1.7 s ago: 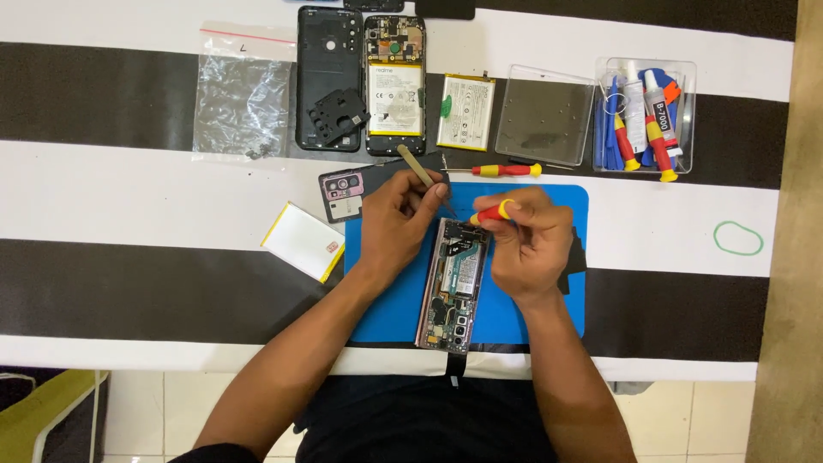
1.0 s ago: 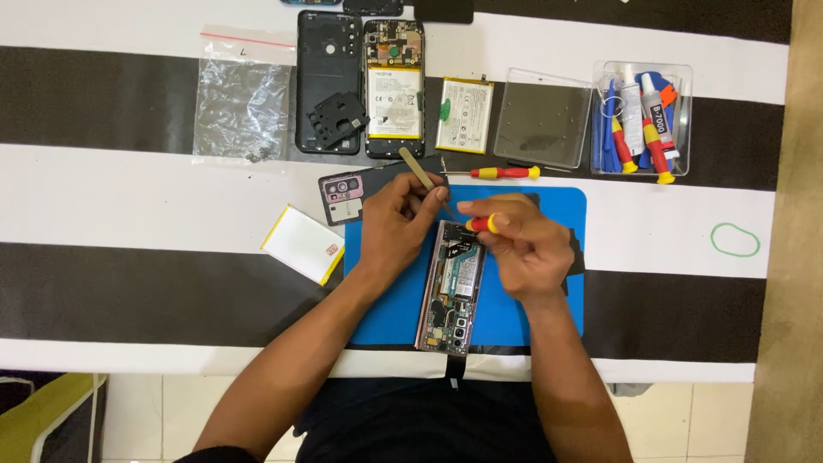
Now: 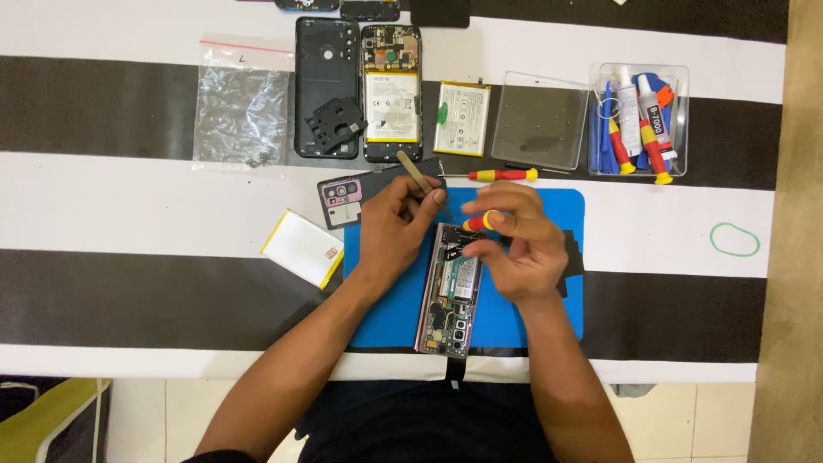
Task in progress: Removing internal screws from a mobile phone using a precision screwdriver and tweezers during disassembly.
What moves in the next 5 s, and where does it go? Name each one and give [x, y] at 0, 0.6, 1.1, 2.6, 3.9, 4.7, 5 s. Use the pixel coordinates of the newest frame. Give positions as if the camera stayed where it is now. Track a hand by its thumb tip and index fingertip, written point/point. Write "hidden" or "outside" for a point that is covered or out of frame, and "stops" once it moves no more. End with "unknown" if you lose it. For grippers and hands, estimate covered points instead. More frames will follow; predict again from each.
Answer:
red and yellow precision screwdriver: [477, 224] [482, 222] [483, 220] [495, 218] [531, 207] stops
right hand: [460, 243]/[486, 220] [473, 225]/[494, 222] [470, 220]/[497, 216] [500, 215]/[512, 212] [550, 196]/[577, 179] [555, 197]/[573, 177] [556, 197]/[575, 177]

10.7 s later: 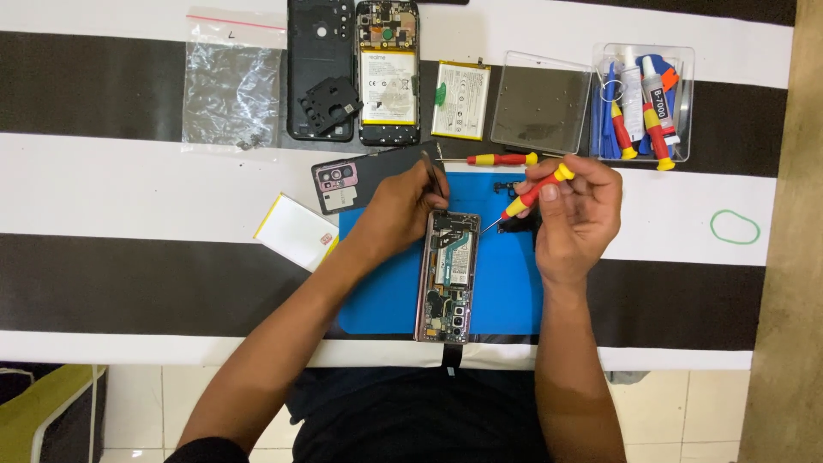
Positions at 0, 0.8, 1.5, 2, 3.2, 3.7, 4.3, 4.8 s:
red and yellow precision screwdriver: [527, 198] [490, 204] [486, 205] [486, 207] [467, 215] [468, 219] [525, 196] [521, 195]
metal tweezers: [436, 179] [423, 172] [424, 170] [423, 170] [426, 171] [425, 170] [421, 186] [420, 190]
left hand: [448, 198]/[446, 191] [441, 182]/[437, 178] [443, 185]/[440, 178] [442, 185]/[440, 178] [443, 189]/[440, 181] [443, 188]/[440, 180] [438, 198]/[437, 186] [439, 201]/[440, 190]
right hand: [553, 185]/[570, 161] [481, 206]/[513, 180] [478, 207]/[511, 183] [480, 208]/[509, 182] [473, 213]/[472, 209] [475, 222]/[468, 229] [528, 193]/[561, 188] [525, 189]/[558, 182]

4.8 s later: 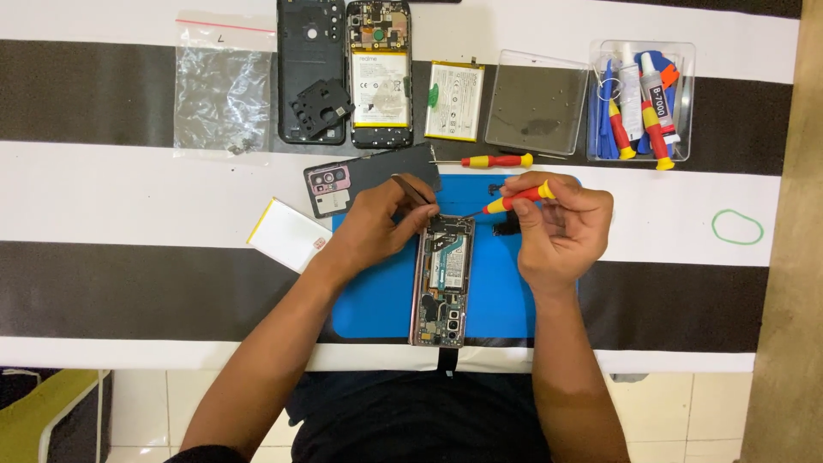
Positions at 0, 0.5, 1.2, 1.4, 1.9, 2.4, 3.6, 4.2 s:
red and yellow precision screwdriver: [513, 201] [513, 202] [510, 201] [510, 201] [512, 200] [514, 200] [484, 206] [487, 207]
metal tweezers: [413, 194] [415, 191] [415, 176] [416, 173] [412, 172] stops
left hand: [432, 205]/[433, 195] [433, 205]/[433, 193] [435, 197]/[430, 184] [433, 193]/[427, 181] [433, 199]/[428, 189] [431, 196]/[425, 187] [429, 181]/[420, 175] [430, 181]/[421, 174]
right hand: [517, 194]/[550, 187] [521, 195]/[551, 183] [520, 193]/[547, 182] [520, 193]/[547, 181] [522, 195]/[549, 181] [529, 193]/[555, 179] [498, 202]/[525, 196] [500, 203]/[525, 197]

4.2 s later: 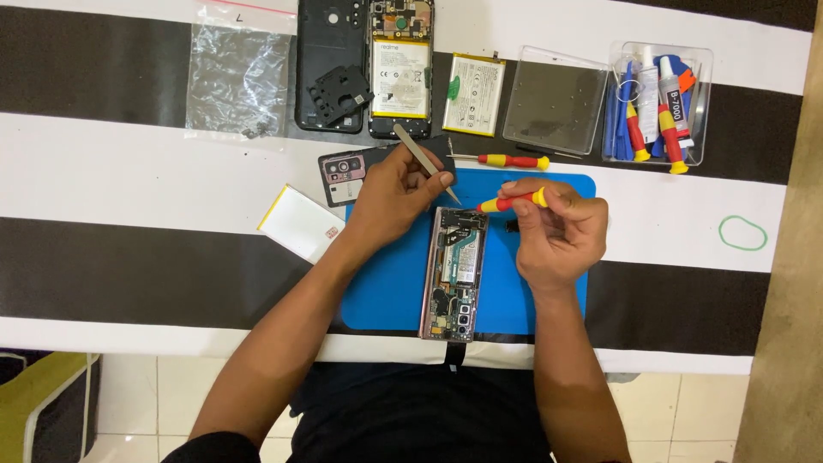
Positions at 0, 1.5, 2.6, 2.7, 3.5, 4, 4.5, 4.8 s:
red and yellow precision screwdriver: [507, 202] [498, 202] [488, 209] [488, 212] [549, 192] [539, 179] stops
metal tweezers: [426, 162] [426, 163] [425, 161] [425, 161] [471, 170] [496, 181] [504, 214] [496, 239]
left hand: [447, 174]/[437, 167] [449, 176]/[438, 168] [448, 176]/[438, 168] [448, 177]/[437, 169] [475, 203]/[485, 173] [459, 220]/[462, 153] [446, 207]/[450, 207] [443, 207]/[450, 205]
right hand: [520, 199]/[547, 193] [487, 212]/[523, 191] [492, 208]/[502, 205] [498, 210]/[502, 208] [514, 184]/[512, 159] [486, 190]/[505, 204] [485, 215]/[497, 203] [471, 224]/[484, 223]

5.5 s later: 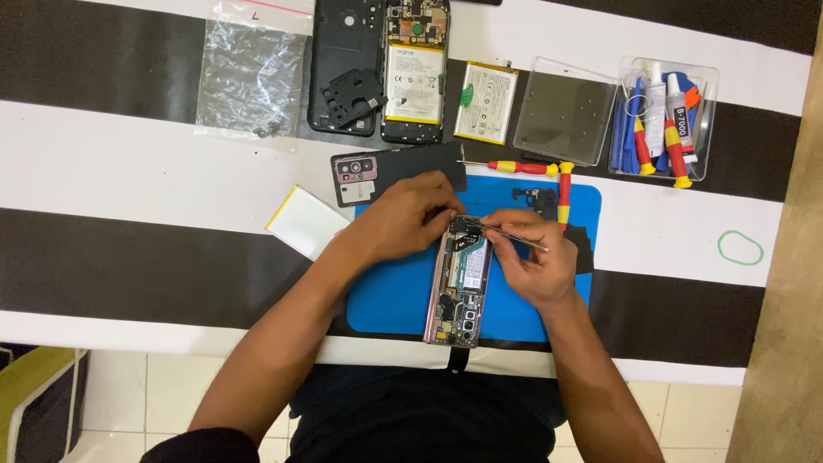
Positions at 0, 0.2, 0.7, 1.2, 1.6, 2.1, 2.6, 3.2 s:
metal tweezers: [512, 237] [513, 237] [510, 248] [519, 231] [522, 219] [516, 211] [520, 198] [521, 195]
right hand: [484, 229]/[504, 229] [484, 226]/[501, 231] [482, 230]/[495, 236] [500, 225]/[515, 229] [504, 219]/[522, 214] [504, 214]/[521, 208] [503, 202]/[508, 198] [504, 201]/[507, 196]

